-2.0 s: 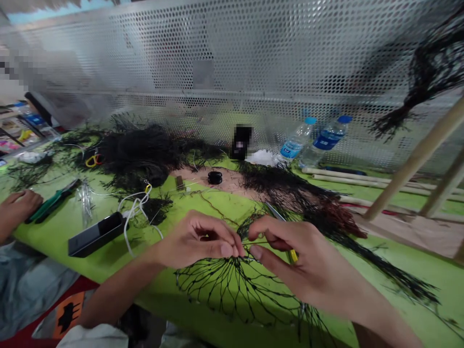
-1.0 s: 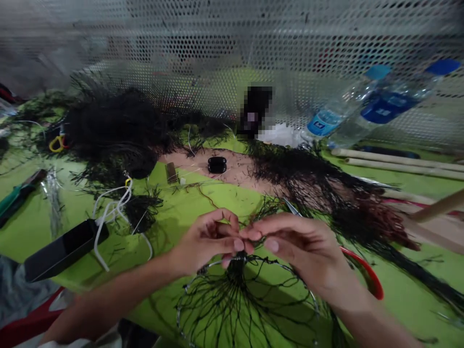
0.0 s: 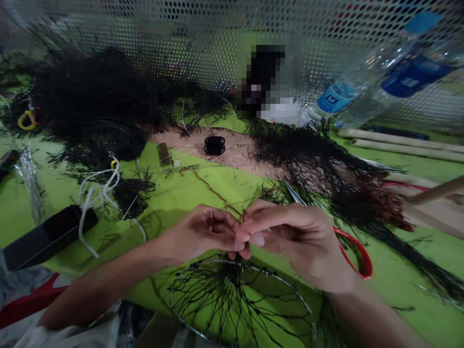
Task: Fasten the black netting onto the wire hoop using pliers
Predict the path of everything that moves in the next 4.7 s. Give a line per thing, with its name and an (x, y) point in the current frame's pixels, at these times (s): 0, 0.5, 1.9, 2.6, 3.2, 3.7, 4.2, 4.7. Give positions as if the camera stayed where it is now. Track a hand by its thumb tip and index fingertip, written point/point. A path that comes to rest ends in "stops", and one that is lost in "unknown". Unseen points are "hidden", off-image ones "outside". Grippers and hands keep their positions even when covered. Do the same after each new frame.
wire hoop with black netting: (238, 298) (240, 303) (231, 287) (232, 289) (230, 301) (228, 298) (227, 299) (220, 290)
left hand: (257, 256)/(247, 243) (250, 241)/(247, 241) (246, 241)/(237, 231) (234, 243)/(228, 226) (232, 240)/(230, 225) (224, 241)/(232, 201) (224, 241)/(232, 199) (233, 233)/(232, 231)
right hand: (248, 239)/(246, 231) (235, 215)/(228, 203) (244, 235)/(234, 241) (226, 238)/(223, 224) (232, 240)/(226, 248) (229, 236)/(224, 243) (233, 239)/(231, 244) (245, 227)/(240, 237)

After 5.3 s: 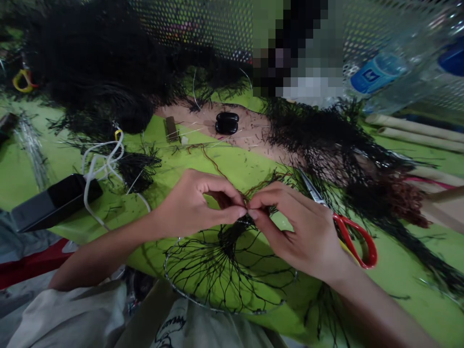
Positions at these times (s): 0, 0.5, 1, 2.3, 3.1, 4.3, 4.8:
wire hoop with black netting: (231, 263) (233, 269) (236, 267) (238, 272) (237, 273) (241, 276) (237, 272)
left hand: (245, 214)/(244, 211) (246, 220)/(243, 220) (242, 222)/(239, 221) (236, 239)/(240, 232) (234, 250)/(232, 240) (251, 237)/(247, 238) (238, 243)/(232, 244)
right hand: (255, 206)/(250, 213) (251, 206)/(253, 216) (264, 210)/(263, 220) (258, 220)/(251, 226) (278, 238)/(273, 257) (271, 230)/(262, 243) (277, 236)/(270, 255)

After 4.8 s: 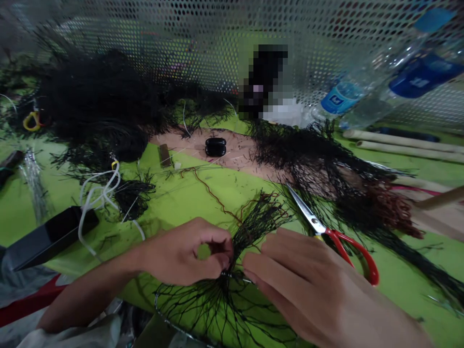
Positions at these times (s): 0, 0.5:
left hand: (227, 271)/(221, 273) (215, 278)/(216, 276)

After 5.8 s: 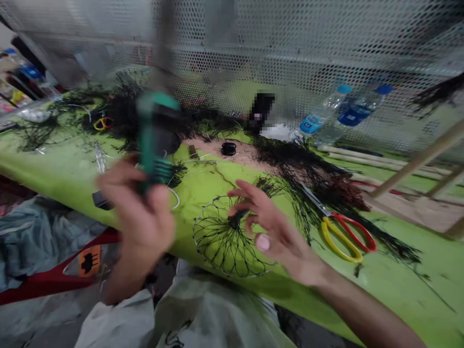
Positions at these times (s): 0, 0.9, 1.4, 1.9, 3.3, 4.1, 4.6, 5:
wire hoop with black netting: (232, 237) (249, 235) (256, 236) (269, 231) (292, 188) (285, 183) (282, 187) (284, 190)
green-handled pliers: (158, 126) (304, 268) (298, 292) (371, 264) (357, 220) (289, 219) (286, 222) (287, 224)
left hand: (154, 188)/(141, 167) (242, 209)/(241, 206) (245, 220)/(248, 200) (239, 223)/(257, 204) (288, 169)/(284, 172) (278, 174)/(294, 170) (287, 184)/(282, 181) (289, 187)/(283, 195)
right hand: (256, 235)/(235, 186) (285, 299)/(268, 262) (278, 312)/(258, 293) (325, 283)/(313, 220) (316, 234)/(306, 211) (279, 235)/(272, 223) (277, 234)/(269, 219) (272, 234)/(271, 212)

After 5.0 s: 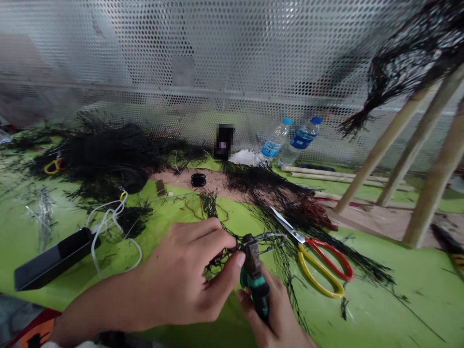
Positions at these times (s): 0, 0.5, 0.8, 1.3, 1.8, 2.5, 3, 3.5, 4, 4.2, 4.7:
wire hoop with black netting: (231, 251) (238, 256) (243, 254) (239, 251) (231, 249) (232, 248) (232, 251) (225, 245) outside outside outside
green-handled pliers: (254, 275) (254, 281) (256, 283) (258, 281) (257, 274) (260, 274) (263, 271) (320, 328) (329, 222) (283, 241) (272, 259)
left hand: (235, 249)/(230, 260) (237, 258)/(236, 273) (241, 259)/(238, 274) (239, 258)/(234, 277) (242, 245)/(223, 265) (240, 246)/(227, 265) (240, 244)/(227, 260) (213, 228)/(215, 228) (215, 270)/(221, 267) (223, 275)/(232, 278) (243, 301)/(244, 301)
right hand: (241, 290)/(235, 262) (238, 290)/(232, 258) (239, 290)/(236, 259) (244, 289)/(239, 262) (244, 284)/(241, 273) (246, 287)/(243, 279) (248, 281)/(243, 268) outside/(292, 324) (302, 234)/(300, 208) (277, 244)/(277, 212) (278, 257)/(272, 225)

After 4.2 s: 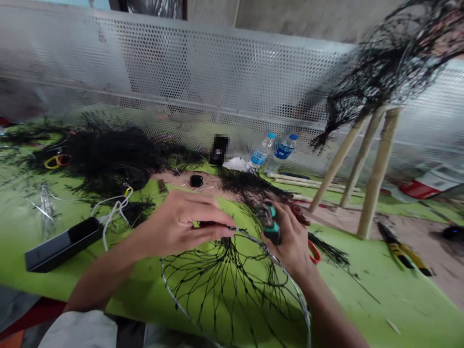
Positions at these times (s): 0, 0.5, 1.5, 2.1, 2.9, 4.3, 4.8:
wire hoop with black netting: (233, 285) (236, 287) (234, 289) (241, 286) (246, 277) (251, 262) (256, 255)
green-handled pliers: (268, 222) (260, 236) (264, 239) (261, 239) (253, 246) hidden hidden
left hand: (230, 228)/(236, 230) (242, 245)/(243, 248) (247, 248)/(247, 251) (247, 241)/(243, 245) (239, 228)/(246, 228) (243, 226)/(248, 225) (237, 215)/(246, 213)
right hand: (264, 226)/(264, 200) (264, 236)/(260, 210) (259, 237)/(270, 211) (261, 236)/(266, 215) (253, 253)/(253, 222) unknown

